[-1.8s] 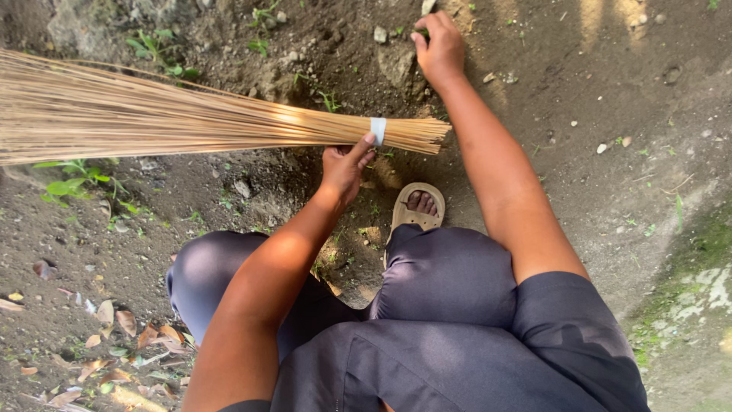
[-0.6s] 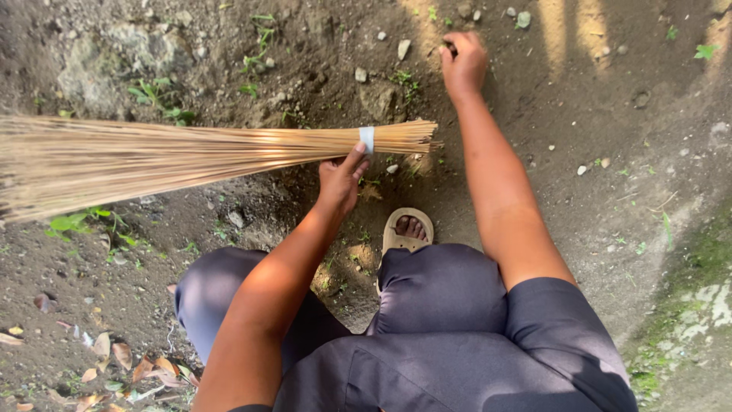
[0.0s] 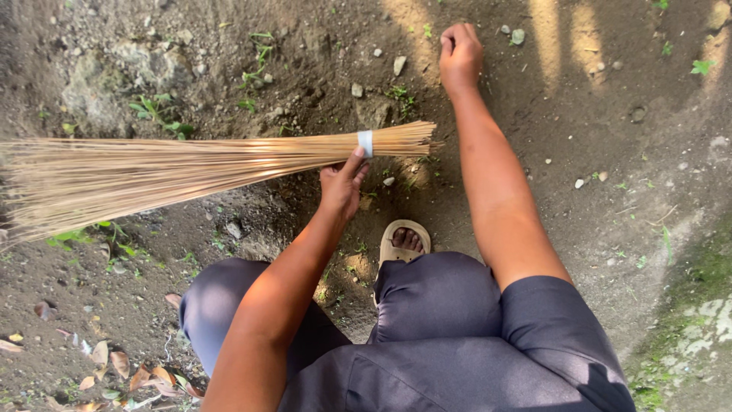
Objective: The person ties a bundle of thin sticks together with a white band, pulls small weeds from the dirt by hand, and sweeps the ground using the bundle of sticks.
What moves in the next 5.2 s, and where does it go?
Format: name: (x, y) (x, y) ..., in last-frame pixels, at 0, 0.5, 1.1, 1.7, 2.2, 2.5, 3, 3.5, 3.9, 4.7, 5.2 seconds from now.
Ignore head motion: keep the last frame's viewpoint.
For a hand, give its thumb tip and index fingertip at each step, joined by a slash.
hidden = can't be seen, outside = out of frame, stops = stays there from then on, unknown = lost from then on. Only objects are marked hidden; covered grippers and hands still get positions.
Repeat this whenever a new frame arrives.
stick broom with white band: (217, 165) (217, 164) (221, 164) (217, 165) (218, 164) (217, 165) (212, 166) (153, 210) (78, 217) outside outside
left hand: (358, 152)/(354, 146) (357, 151)/(353, 144) (358, 152)/(356, 147) (358, 149)/(354, 143) (357, 152)/(355, 146) (358, 152)/(354, 146) (358, 154)/(354, 146) (333, 171)/(309, 156) (267, 178)/(243, 165) outside outside
right hand: (445, 39)/(448, 37) (445, 32)/(447, 31) (441, 9)/(444, 7) (429, 28)/(432, 24) (415, 4)/outside outside (406, 24)/(411, 20) (341, 177)/(311, 138) (306, 189)/(289, 159) outside outside

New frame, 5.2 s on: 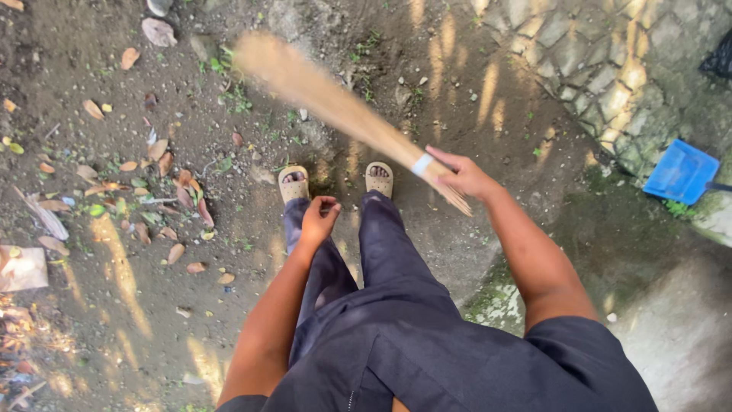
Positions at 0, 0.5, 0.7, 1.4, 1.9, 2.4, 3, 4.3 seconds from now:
stick broom with white band: (349, 114) (407, 133) (458, 107) (474, 149) (376, 199) (301, 265) (271, 236) (156, 338)
left hand: (338, 206)/(333, 201) (366, 207)/(360, 201) (367, 205)/(361, 200) (355, 235)/(350, 230) (344, 251)/(339, 246) (321, 275)/(316, 270) (318, 273)/(315, 269) (194, 276)/(202, 275)
right hand: (437, 187)/(424, 153) (508, 179)/(495, 152) (493, 170)/(495, 147) (468, 208)/(476, 189) (427, 260)/(427, 236) (368, 277)/(362, 265) (354, 248)/(343, 227) (213, 336)/(160, 311)

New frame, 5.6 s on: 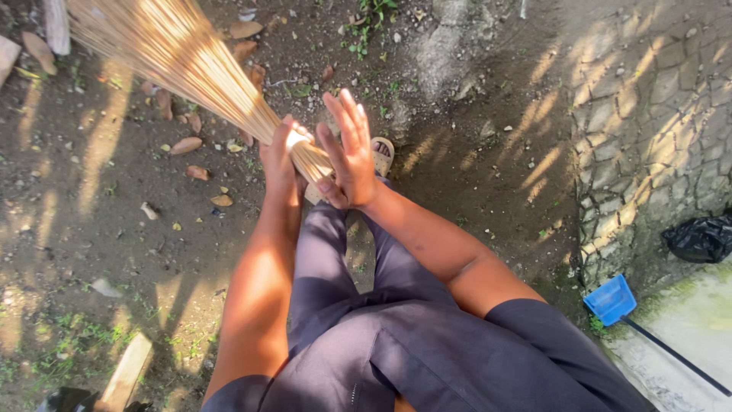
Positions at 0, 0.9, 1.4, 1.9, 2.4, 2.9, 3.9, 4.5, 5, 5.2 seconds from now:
stick broom with white band: (212, 80) (297, 18) (298, 47) (296, 52) (299, 50) (295, 48) (301, 50) (302, 50) (313, 52) (313, 52)
left hand: (287, 119)/(284, 121) (309, 47)/(314, 22) (338, 55)/(319, 43) (343, 70)/(327, 68) (344, 73)/(333, 68) (340, 74)/(330, 68) (347, 77)/(334, 68) (347, 77)/(334, 69) (359, 82)/(345, 79) (359, 82)/(344, 78)
right hand: (321, 180)/(323, 125) (325, 65)/(315, 43) (392, 62)/(390, 56) (397, 91)/(395, 83) (402, 84)/(402, 78) (402, 85)/(402, 82) (400, 86)/(400, 84) (401, 81)/(406, 84) (414, 83)/(413, 78) (419, 79)/(418, 77)

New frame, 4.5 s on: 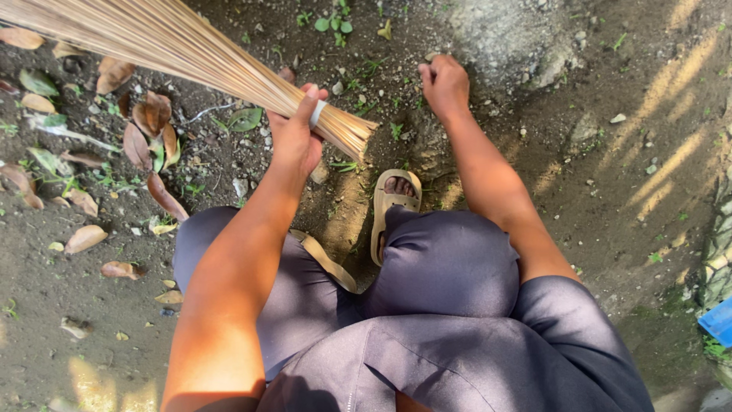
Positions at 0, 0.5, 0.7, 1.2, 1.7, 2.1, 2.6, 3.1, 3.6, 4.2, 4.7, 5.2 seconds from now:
stick broom with white band: (200, 55) (227, 54) (227, 54) (233, 51) (232, 56) (228, 59) (228, 68) (228, 74) (230, 79) (257, 89) (252, 90) (245, 94)
left hand: (313, 94)/(286, 77) (340, 100)/(313, 93) (340, 100)/(310, 92) (341, 97)/(312, 90) (341, 103)/(311, 93) (340, 109)/(306, 96) (335, 116)/(312, 108) (335, 122)/(309, 114) (334, 128)/(302, 117) (349, 135)/(322, 123) (344, 141)/(324, 130) (336, 143)/(309, 128)
right hand: (423, 67)/(434, 71) (450, 67)/(448, 59) (459, 58)/(457, 56) (458, 84)/(455, 80) (423, 108)/(419, 100) (421, 96)/(423, 94) (401, 99)/(399, 97) (402, 133)/(396, 127) (400, 136)/(398, 131) (412, 160)/(404, 157) (383, 138)/(384, 124) (378, 113)/(378, 108)

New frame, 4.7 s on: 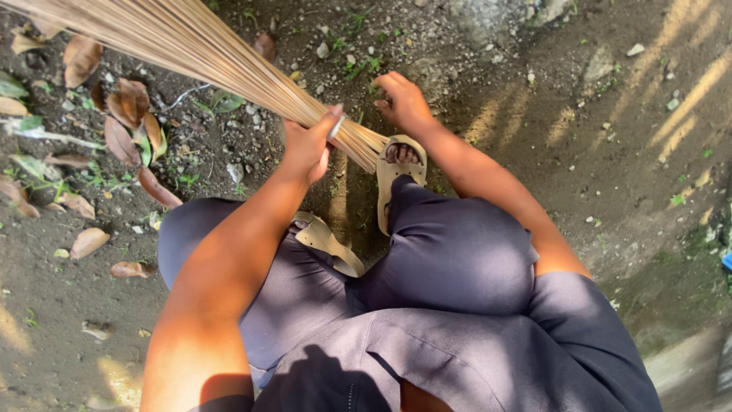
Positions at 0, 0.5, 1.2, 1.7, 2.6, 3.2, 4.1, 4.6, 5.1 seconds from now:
stick broom with white band: (229, 64) (222, 70) (219, 69) (220, 73) (220, 73) (221, 72) (221, 70) (214, 41) (203, 29)
left hand: (337, 110)/(313, 101) (328, 113)/(297, 101) (324, 110)/(292, 100) (325, 111)/(294, 99) (325, 109)/(295, 100) (325, 108)/(296, 99) (324, 106)/(297, 98) (335, 84)/(305, 76) (338, 76)/(306, 74)
right hand: (379, 104)/(378, 88) (370, 76)/(370, 71) (363, 46)/(364, 38) (355, 61)/(357, 60) (341, 53)/(345, 48) (373, 12)/(370, 8) (338, 65)/(336, 58) (378, 9)/(358, 2) outside

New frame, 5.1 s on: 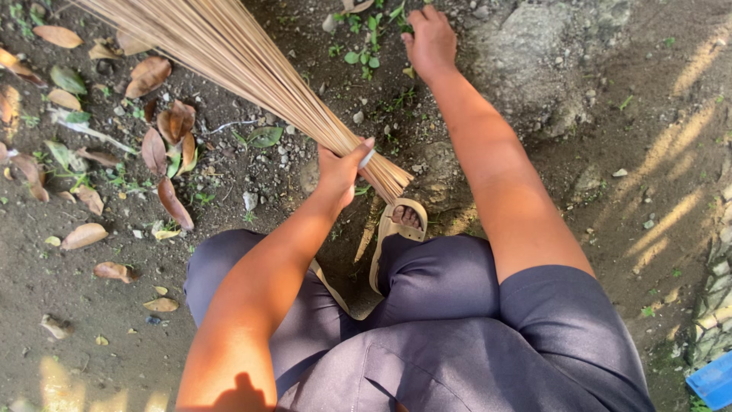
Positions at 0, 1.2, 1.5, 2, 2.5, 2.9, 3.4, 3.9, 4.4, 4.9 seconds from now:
stick broom with white band: (265, 80) (271, 89) (273, 91) (275, 90) (275, 93) stops
small round-leafed green weed: (363, 57) (363, 57) (363, 57) (363, 57) (350, 48) (321, 56) stops
right hand: (405, 39)/(411, 22) (384, 55)/(385, 45) (379, 49)/(374, 45) (379, 50)/(375, 42) (368, 45)/(373, 43) (366, 65)/(369, 61) (364, 33)/(354, 26) (348, 23)/(346, 5) (369, 21)/(373, 9) (375, 1)/outside

